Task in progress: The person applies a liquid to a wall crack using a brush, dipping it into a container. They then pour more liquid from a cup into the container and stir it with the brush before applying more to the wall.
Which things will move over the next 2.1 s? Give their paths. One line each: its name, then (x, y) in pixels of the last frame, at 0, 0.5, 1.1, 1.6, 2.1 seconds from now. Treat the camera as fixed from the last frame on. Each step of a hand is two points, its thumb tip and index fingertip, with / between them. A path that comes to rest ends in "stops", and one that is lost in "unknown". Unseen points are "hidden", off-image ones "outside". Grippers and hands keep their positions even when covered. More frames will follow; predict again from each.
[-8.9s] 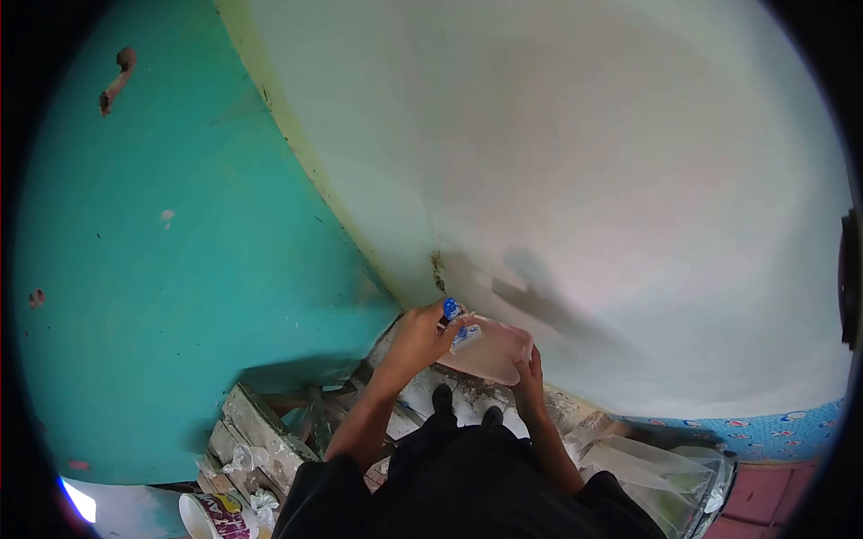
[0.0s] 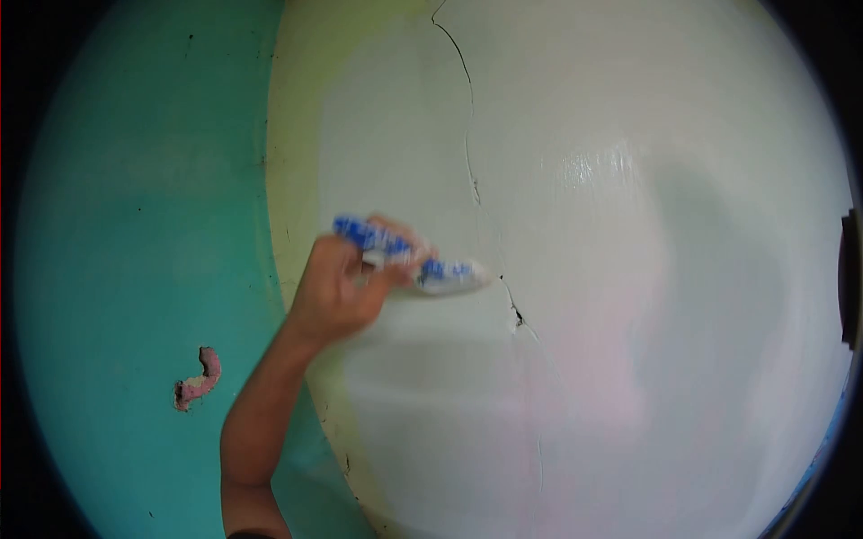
blue-handled paintbrush: hidden hidden (471, 490) outside outside

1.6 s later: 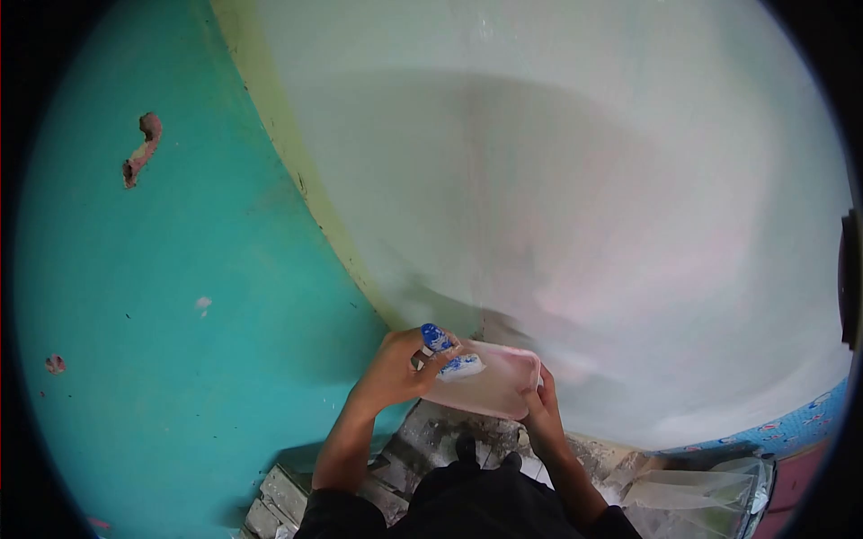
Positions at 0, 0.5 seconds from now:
blue-handled paintbrush: (448, 352) (460, 382)
pink rectangular plastic container: (483, 379) (488, 400)
left hand: (450, 354)/(451, 343) (464, 383)/(465, 373)
right hand: (520, 387)/(531, 363) (525, 408)/(535, 382)

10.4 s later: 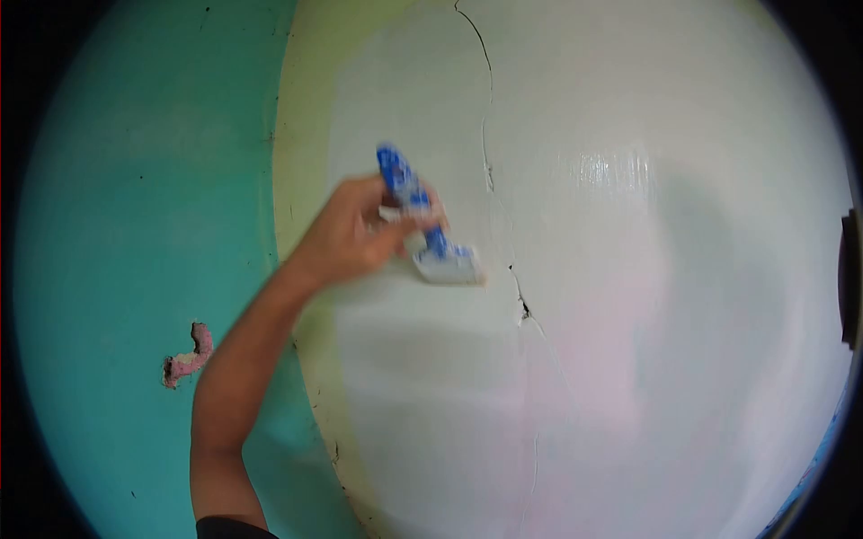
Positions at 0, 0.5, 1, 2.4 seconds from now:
blue-handled paintbrush: hidden hidden (458, 412) outside

